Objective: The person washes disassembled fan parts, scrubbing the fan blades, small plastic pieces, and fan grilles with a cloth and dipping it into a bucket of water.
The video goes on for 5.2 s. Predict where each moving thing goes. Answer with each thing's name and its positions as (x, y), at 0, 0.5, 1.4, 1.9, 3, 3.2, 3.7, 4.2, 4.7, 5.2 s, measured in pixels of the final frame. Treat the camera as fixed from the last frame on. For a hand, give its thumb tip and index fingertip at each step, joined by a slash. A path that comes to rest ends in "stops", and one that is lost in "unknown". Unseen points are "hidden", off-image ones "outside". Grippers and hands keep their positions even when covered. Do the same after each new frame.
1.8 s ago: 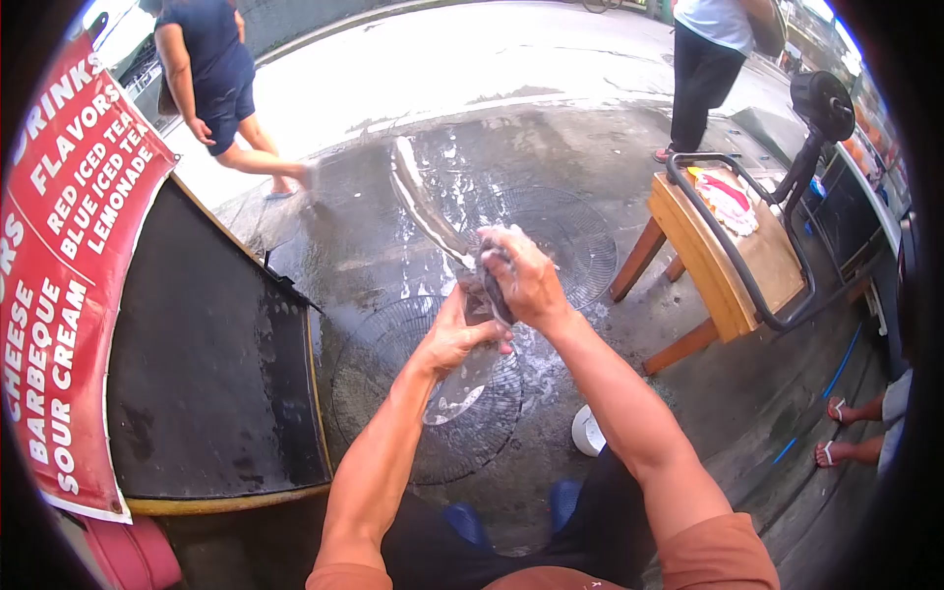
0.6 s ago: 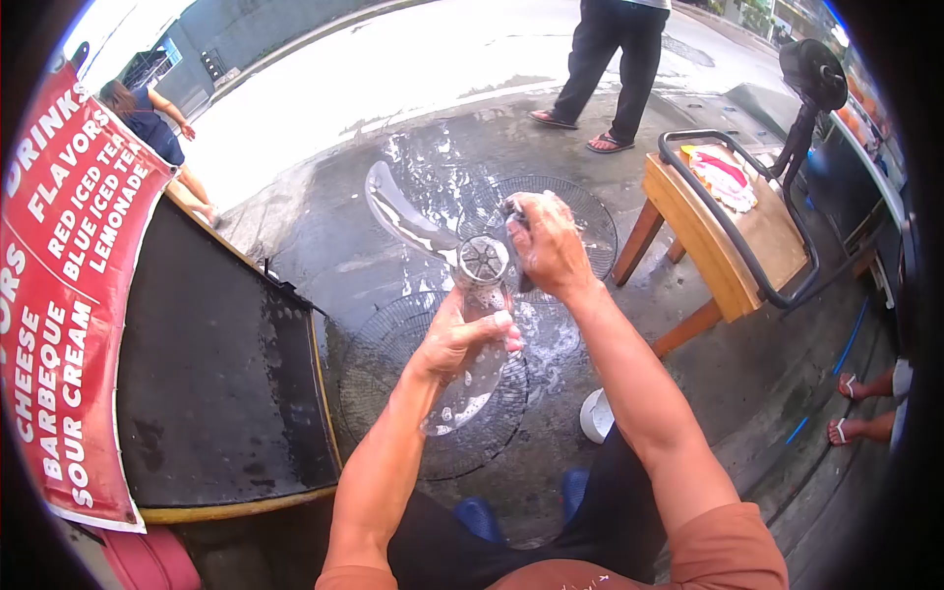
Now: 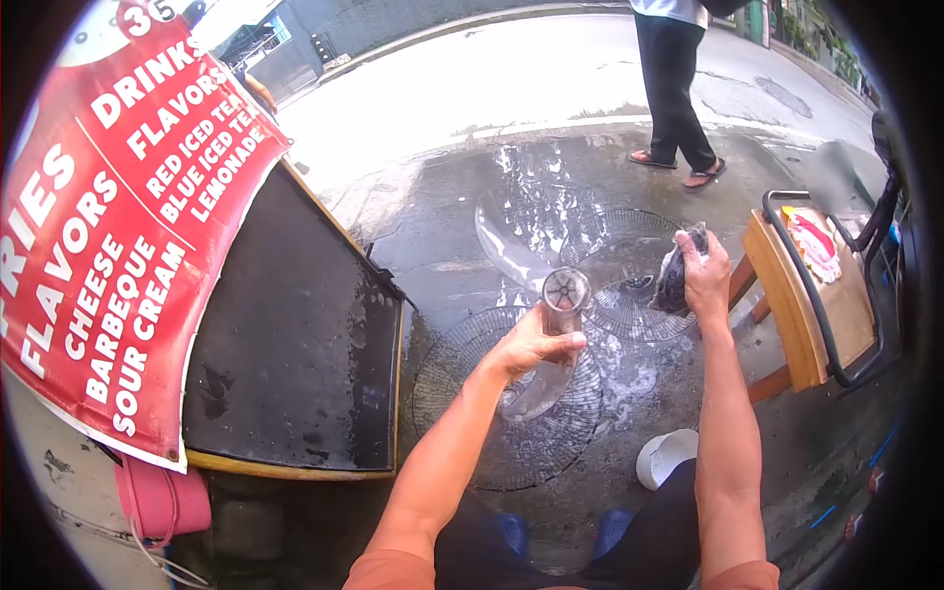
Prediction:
clear plastic fan blade: (565, 292) (530, 313) (467, 278) (483, 291) (486, 294) (487, 304) (495, 307) (512, 313) (541, 307) (508, 314)
dark gray cloth: (677, 274) (600, 295) (605, 336) (627, 325) hidden hidden (658, 462) (682, 440) (595, 276) (518, 320)
left hand: (585, 340)/(577, 313) (564, 329)/(502, 306) (512, 276)/(508, 282) (515, 277)/(513, 287) (532, 290)/(536, 288) (540, 301)/(544, 296) (547, 309)/(551, 300) (548, 307)/(552, 302) (534, 281)/(556, 289) (498, 283)/(516, 290)
right hand: (683, 233)/(689, 243) (604, 281)/(615, 259) (608, 299)/(626, 292) (630, 281)/(647, 276) (653, 465)/(658, 459) (652, 463)/(658, 459) (660, 465)/(665, 456) (689, 435)/(691, 448) (586, 294)/(597, 267) (529, 329)/(521, 311)

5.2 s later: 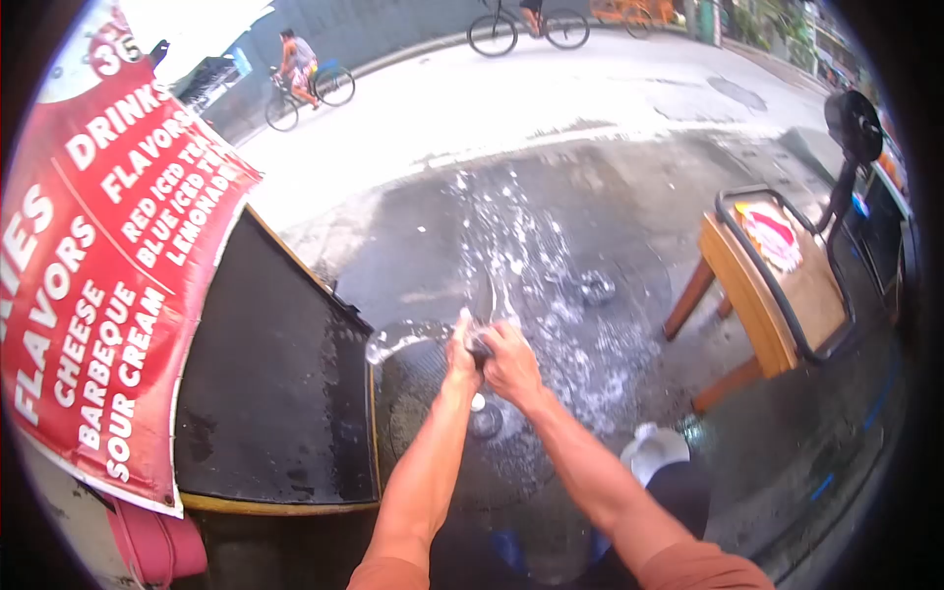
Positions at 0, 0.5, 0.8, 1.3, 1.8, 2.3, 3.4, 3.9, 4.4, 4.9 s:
clear plastic fan blade: (475, 339) (483, 345) (528, 331) (581, 298) (589, 271) stops
dark gray cloth: (482, 345) (576, 320) (621, 301) (619, 305) (592, 341) (557, 389) (543, 395) (661, 444) (647, 479) (613, 337)
small white round cap: (476, 403) (476, 403) (476, 403) (476, 403) (476, 403) (476, 403) (476, 403) (478, 402) (501, 387) (561, 345)
left hand: (461, 311)/(479, 316) (497, 324)/(497, 328) (555, 314)/(558, 317) (575, 361)/(571, 356) (474, 417)/(475, 408) (502, 463)/(484, 431) (468, 413)/(462, 397) (481, 407)/(474, 393) (506, 378)/(508, 375) (552, 310)/(579, 325)
right hand: (494, 352)/(485, 336) (582, 314)/(580, 316) (620, 303)/(625, 294) (622, 304)/(627, 296) (596, 320)/(597, 317) (559, 374)/(553, 368) (553, 380)/(549, 373) (663, 426)/(670, 427) (645, 454)/(646, 455) (611, 343)/(615, 337)

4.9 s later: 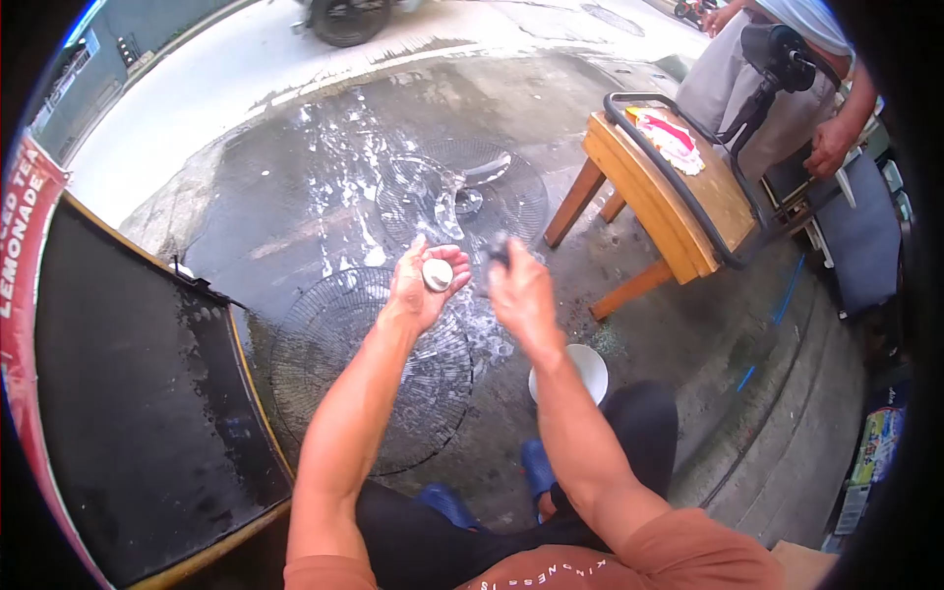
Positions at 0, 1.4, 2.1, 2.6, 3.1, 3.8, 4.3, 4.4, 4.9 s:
dark gray cloth: (500, 257) (350, 304) (352, 287) (366, 280) (355, 289) (380, 310) (377, 293) (396, 302) (379, 300)
small white round cap: (437, 274) (334, 279) (334, 283) (334, 287) (338, 282) (340, 277) (359, 292) (361, 290) (335, 280)
left hand: (418, 235)/(453, 248) (310, 255)/(338, 253) (320, 260)/(359, 263) (307, 258)/(334, 257) (311, 257)/(344, 262) (320, 250)/(346, 244) (389, 300)/(388, 270) (384, 298)/(383, 263) (304, 258)/(332, 250)
right hand: (500, 264)/(503, 256) (358, 313)/(350, 297) (361, 291)/(347, 276) (372, 279)/(370, 276) (356, 293)/(361, 286) (375, 286)/(377, 283) (376, 274)/(372, 268) (381, 267)/(380, 263) (387, 266)/(385, 263)

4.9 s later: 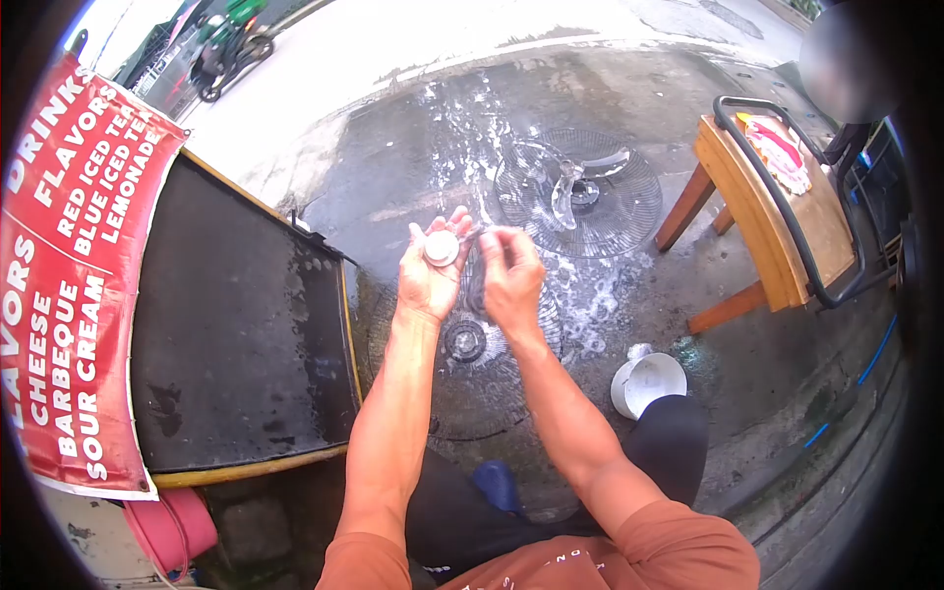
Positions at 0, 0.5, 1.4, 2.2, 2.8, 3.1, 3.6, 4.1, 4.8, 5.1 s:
dark gray cloth: (476, 271) (433, 278) (469, 272) (455, 270) (461, 278) (484, 266) (574, 286) (641, 298) (569, 317) (654, 344)
small white round cap: (441, 248) (426, 260) hidden hidden hidden (452, 273) (511, 277) (615, 181) stops
left hand: (414, 224)/(441, 221) (402, 232)/(420, 241) (455, 246)/(465, 253) (427, 234)/(458, 245) (443, 242)/(461, 248) (429, 238)/(454, 252) (518, 253)/(519, 259) (540, 240)/(538, 237) (418, 443)/(407, 434) (436, 418)/(415, 411)
right hand: (488, 241)/(488, 239) (442, 288)/(435, 273) (480, 256)/(480, 247) (460, 273)/(456, 256) (451, 276)/(451, 262) (477, 266)/(487, 263) (589, 259)/(583, 263) (658, 287)/(647, 283) (577, 298)/(574, 292) (648, 338)/(658, 340)

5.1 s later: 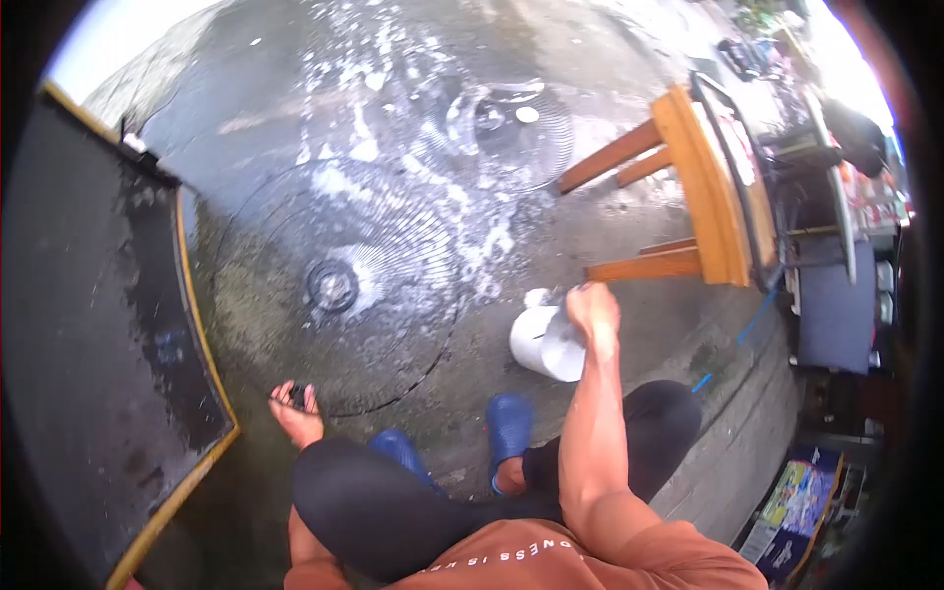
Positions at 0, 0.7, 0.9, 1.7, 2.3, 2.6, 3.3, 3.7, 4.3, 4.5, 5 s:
dark gray cloth: (578, 299) (544, 352) (549, 349) (428, 186) (386, 185) (379, 150) (402, 149) (462, 171) (424, 170) (407, 165) (422, 140)
black plastic ring nut: (298, 395) (285, 440) (267, 417) hidden hidden hidden hidden (359, 154) (385, 195) hidden hidden
left hand: (310, 389)/(285, 384) (267, 440)/(282, 430) (244, 402)/(261, 401) (408, 163)/(428, 169) (348, 147)/(376, 150) (336, 124)/(390, 122) (363, 121)/(390, 129) (306, 113)/(359, 124) (366, 148)/(393, 167) (360, 150)/(381, 169) (359, 124)/(391, 138)
right hand: (575, 294)/(580, 294) (536, 336)/(539, 332) (549, 333)/(548, 330) (431, 197)/(433, 180) (407, 172)/(399, 157) (392, 190)/(378, 166) (422, 155)/(422, 132) (452, 122)/(438, 120) (418, 139)/(407, 125) (408, 156)/(400, 139) (426, 140)/(426, 113)

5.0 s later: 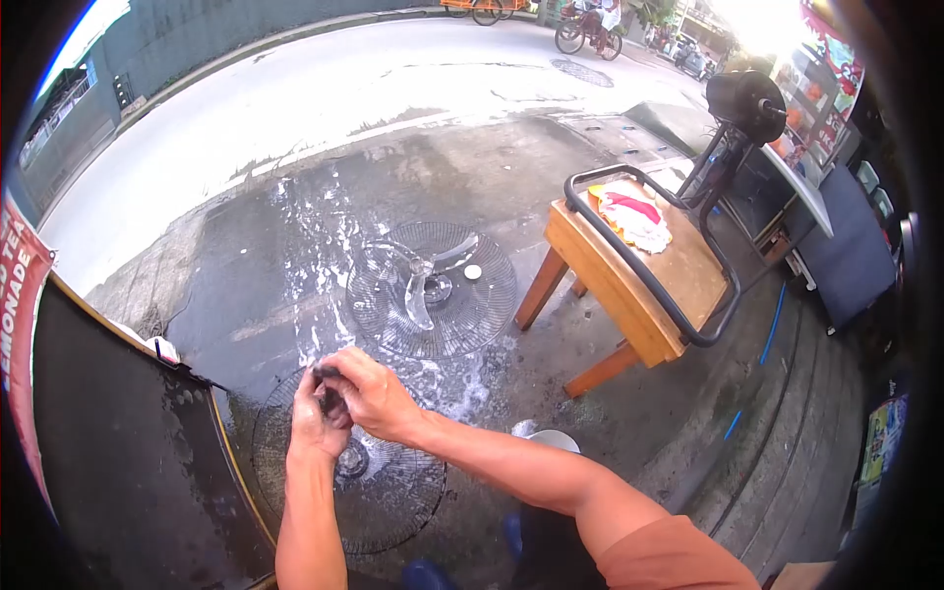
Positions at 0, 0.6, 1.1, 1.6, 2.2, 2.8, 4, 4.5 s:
dark gray cloth: (329, 383) (347, 388) (331, 411) (332, 404) (345, 391) (344, 394) (342, 380) (356, 371)
black plastic ring nut: hidden hidden hidden (313, 403) (325, 397) (317, 389) hidden (331, 391)
left hand: (307, 366)/(326, 373) (321, 379)/(345, 384) (316, 392)/(335, 383) (302, 377)/(310, 387) (311, 378)/(318, 376) (313, 392)/(329, 342) (302, 365)/(337, 360) (298, 365)/(337, 357)
right hand: (331, 383)/(327, 367) (338, 384)/(339, 374) (335, 416)/(325, 400) (331, 410)/(326, 394) (337, 383)/(338, 370) (342, 388)/(332, 372) (354, 387)/(347, 366) (364, 367)/(360, 355)

